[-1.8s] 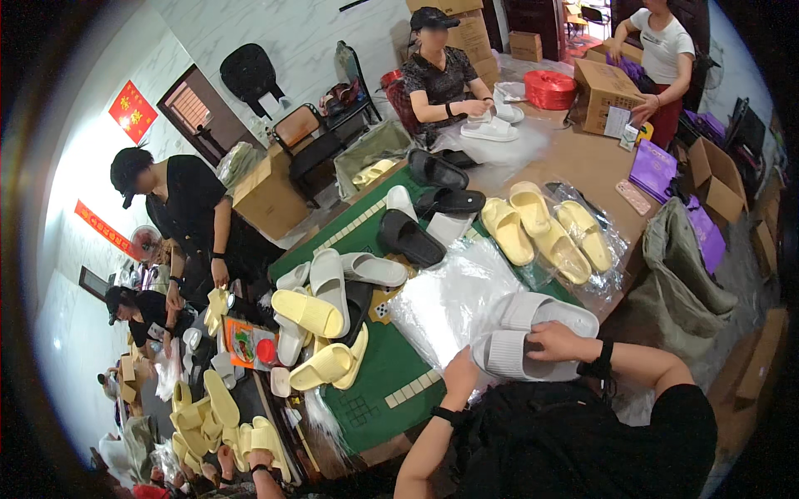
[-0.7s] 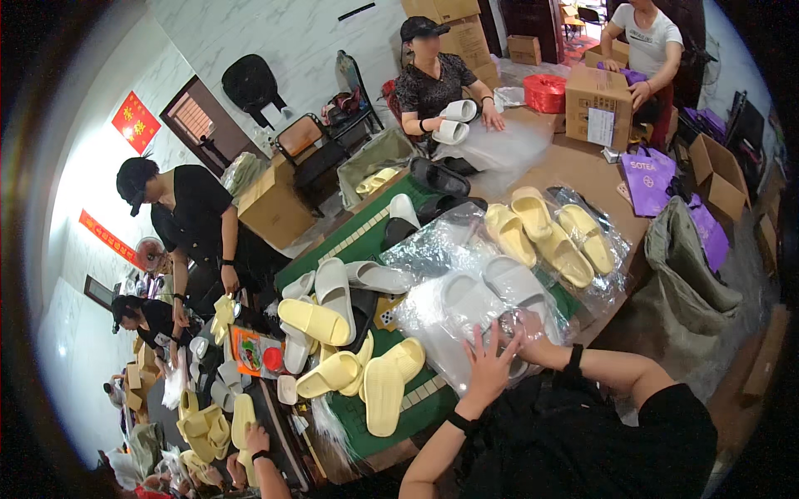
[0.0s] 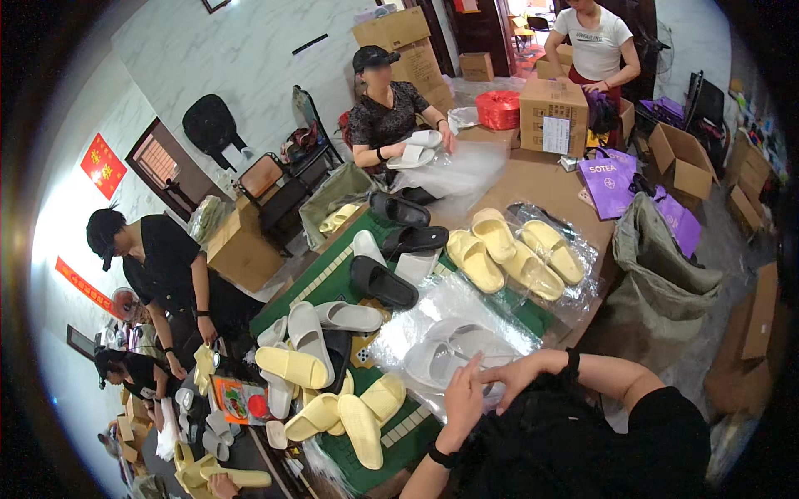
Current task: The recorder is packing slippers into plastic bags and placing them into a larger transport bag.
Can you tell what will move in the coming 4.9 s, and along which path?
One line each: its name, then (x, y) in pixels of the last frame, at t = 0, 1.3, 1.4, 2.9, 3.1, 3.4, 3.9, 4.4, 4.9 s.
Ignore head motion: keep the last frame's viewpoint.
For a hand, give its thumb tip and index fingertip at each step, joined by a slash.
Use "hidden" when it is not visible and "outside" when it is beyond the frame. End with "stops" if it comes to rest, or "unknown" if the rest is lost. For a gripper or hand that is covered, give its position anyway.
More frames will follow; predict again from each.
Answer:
pair of light grey slippers: (459, 356) (521, 225) stops
clear plastic bag: (452, 337) (531, 238) stops
pair of yellow slippers: (371, 417) (371, 415) (370, 419) (464, 352) (476, 351) (485, 346) (459, 360) (453, 354) (455, 352)
left hand: (476, 372)/(477, 354) (402, 415)/(365, 413) (397, 421)/(359, 419) (440, 369)/(440, 366) (457, 383)/(459, 380) (461, 377)/(465, 377) (446, 381)/(460, 381) (468, 383)/(461, 389) (488, 404)/(480, 391)
right hand: (496, 408)/(469, 388) (518, 303)/(528, 280) (508, 318)/(511, 293) (502, 403)/(485, 397) (498, 375)/(497, 370) (495, 347)/(496, 346) (464, 368)/(451, 356) (460, 371)/(455, 353) (462, 370)/(459, 359)

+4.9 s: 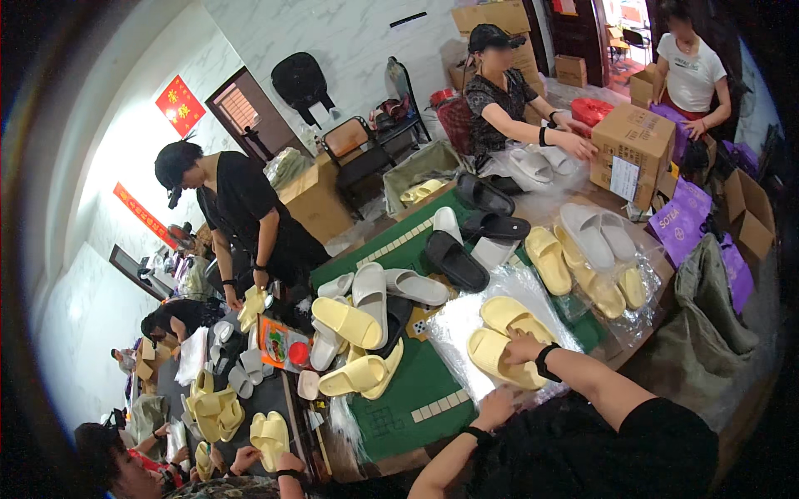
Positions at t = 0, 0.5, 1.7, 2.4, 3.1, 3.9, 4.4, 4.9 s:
pair of yellow slippers: (512, 343) (513, 342) (534, 348) (518, 337) (582, 212) (593, 246) (593, 241) (588, 233)
clear plastic bag: (501, 334) (506, 337) (518, 339) (548, 317) (587, 218) (599, 251) (601, 246) (609, 231)
yellow slipper: (352, 377) (352, 377) (352, 377) (352, 377) (352, 377) (375, 350) (494, 368) (467, 338)
yellow slipper: (347, 322) (347, 322) (347, 322) (347, 322) (347, 322) (359, 320) (565, 352) (539, 371)
left hand: (521, 404)/(518, 390) (519, 408)/(516, 391) (532, 379)/(541, 363) (534, 339)/(539, 334) (433, 364)/(423, 360) (382, 341)/(371, 339) (512, 368)/(503, 354) (484, 350)/(476, 336)
right hand: (508, 365)/(508, 354) (514, 350)/(509, 343) (532, 358)/(535, 350) (544, 354)/(542, 344) (619, 221)/(616, 219) (610, 273)/(607, 271) (602, 275)/(602, 273) (587, 258)/(585, 255)

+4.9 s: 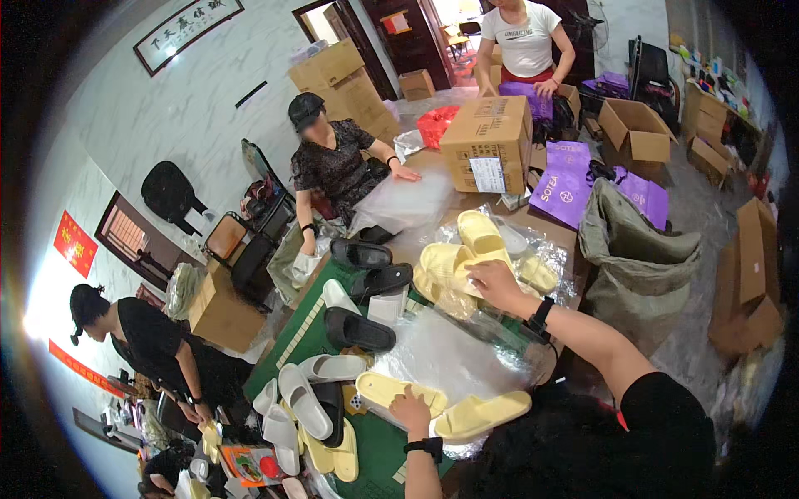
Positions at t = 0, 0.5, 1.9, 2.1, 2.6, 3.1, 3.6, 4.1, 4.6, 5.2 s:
pair of light grey slippers: hidden (479, 241) (487, 290) (501, 274) (545, 221) (595, 147) (635, 208) (652, 273) hidden hidden
clear plastic bag: hidden (482, 239) (490, 291) (505, 274) (549, 219) (597, 148) (640, 208) (655, 270) hidden hidden
pair of yellow slippers: (466, 254) (473, 201) (454, 229) (458, 236) (448, 204) (570, 201) (635, 253) (653, 295) (634, 295) (632, 302)
clear plastic bag: (472, 259) (471, 187) (459, 236) (462, 244) (452, 212) (578, 191) (641, 245) (657, 286) (638, 288) (629, 303)
bagged pair of yellow slippers: (441, 288) (441, 288) (446, 298) (444, 292) (466, 277) (581, 111) (632, 160) (648, 242) hidden hidden
large green woven sack: (630, 256) (630, 256) (630, 256) (630, 256) (630, 256) (630, 256) (630, 256) (630, 256) (615, 262) (615, 266)
left hand: (423, 396)/(409, 387) (516, 323)/(492, 304) (459, 307)/(468, 302) (467, 294)/(472, 289) (515, 307)/(502, 296) (580, 324)/(577, 303) (656, 272)/(657, 249) (646, 311)/(651, 295) (624, 315)/(637, 313) (624, 311)/(639, 305)
right hand: (475, 278)/(471, 277) (476, 167)/(470, 163) (482, 267)/(470, 263) (489, 293)/(473, 281) (458, 224)/(453, 221) (629, 135)/(624, 126) (689, 186)/(683, 187) (673, 249)/(672, 252) (651, 257)/(650, 250) (646, 323)/(639, 316)

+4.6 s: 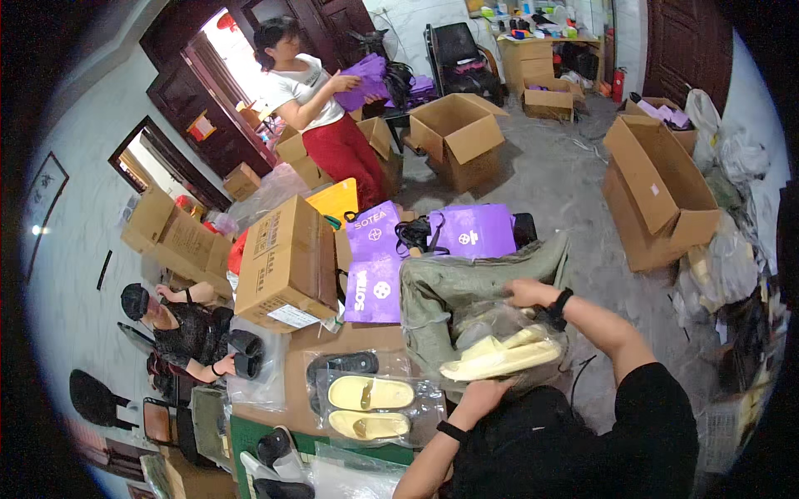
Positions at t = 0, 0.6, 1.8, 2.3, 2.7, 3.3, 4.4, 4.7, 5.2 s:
bagged pair of yellow slippers: (371, 408) (371, 408) (362, 406) (348, 405) (364, 408) (441, 321) hidden hidden hidden
bagged pair of black slippers: (341, 369) (341, 369) (341, 369) (339, 364) (344, 367) (470, 376) (484, 361) stops
large green woven sack: (474, 312) (476, 318) (478, 313) (469, 312) (474, 312) (524, 334) (518, 321) (517, 308) (523, 304)
left hand: (498, 387)/(514, 375) (493, 389)/(509, 374) (485, 397)/(486, 400) (484, 404)/(484, 400) (480, 411)/(483, 411) (475, 383)/(474, 374) (481, 404)/(480, 400) (478, 398)/(480, 396) (480, 405)/(480, 404)
right hand: (506, 303)/(505, 290) (532, 374)/(525, 358) (384, 389)/(372, 367) (361, 375)/(358, 360) (382, 380)/(385, 374) (492, 302)/(483, 299) (409, 336)/(410, 329) (337, 333)/(333, 329) (343, 331)/(336, 325)

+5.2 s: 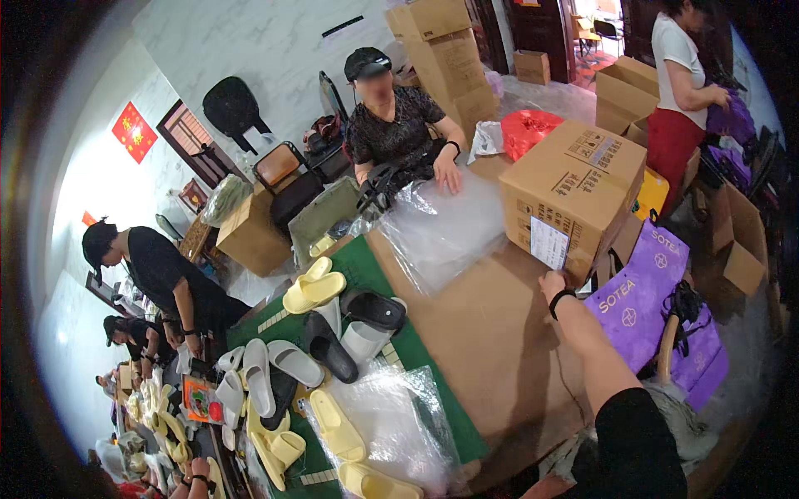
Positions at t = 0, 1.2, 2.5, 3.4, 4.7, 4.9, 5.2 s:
small silver-white packet: (552, 276) (561, 362) hidden hidden outside outside outside
large green woven sack: (637, 430) (619, 440) (634, 447) stops
left hand: (542, 469)/(544, 468) (564, 490)/(579, 480) outside outside outside outside (249, 477)/(250, 472)
right hand: (549, 293)/(548, 280) (562, 376)/(569, 328) outside outside outside outside outside

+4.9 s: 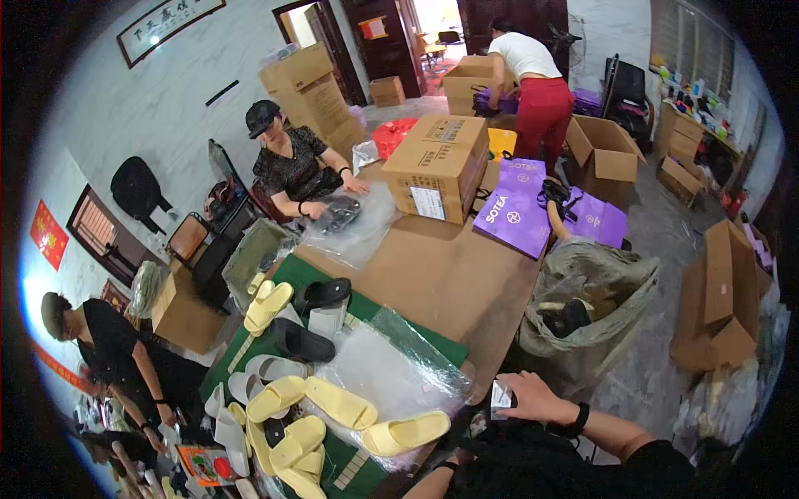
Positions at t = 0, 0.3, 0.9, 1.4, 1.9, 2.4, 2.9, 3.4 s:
small silver-white packet: (502, 397) (490, 397) (467, 351) (471, 329) (474, 325) hidden hidden hidden
purple SOTEA tote bag: (512, 218) (512, 218) (512, 218) (512, 218) (512, 218) (510, 226) (503, 238) (496, 233)
purple SOTEA tote bag: (522, 177) (522, 177) (522, 177) (522, 177) (522, 177) (520, 192) (516, 187) (510, 145)
left hand: (410, 493)/(408, 488) outside outside (475, 365)/(453, 334) (493, 283)/(472, 275) (496, 258)/(491, 262) (480, 272)/(482, 271) (467, 261)/(474, 261)
right hand: (499, 414)/(498, 379) (490, 411)/(487, 379) (469, 372)/(457, 341) (479, 344)/(462, 323) (522, 209)/(532, 203) (531, 193)/(551, 188) (536, 186)/(541, 192) (508, 162)/(514, 154)

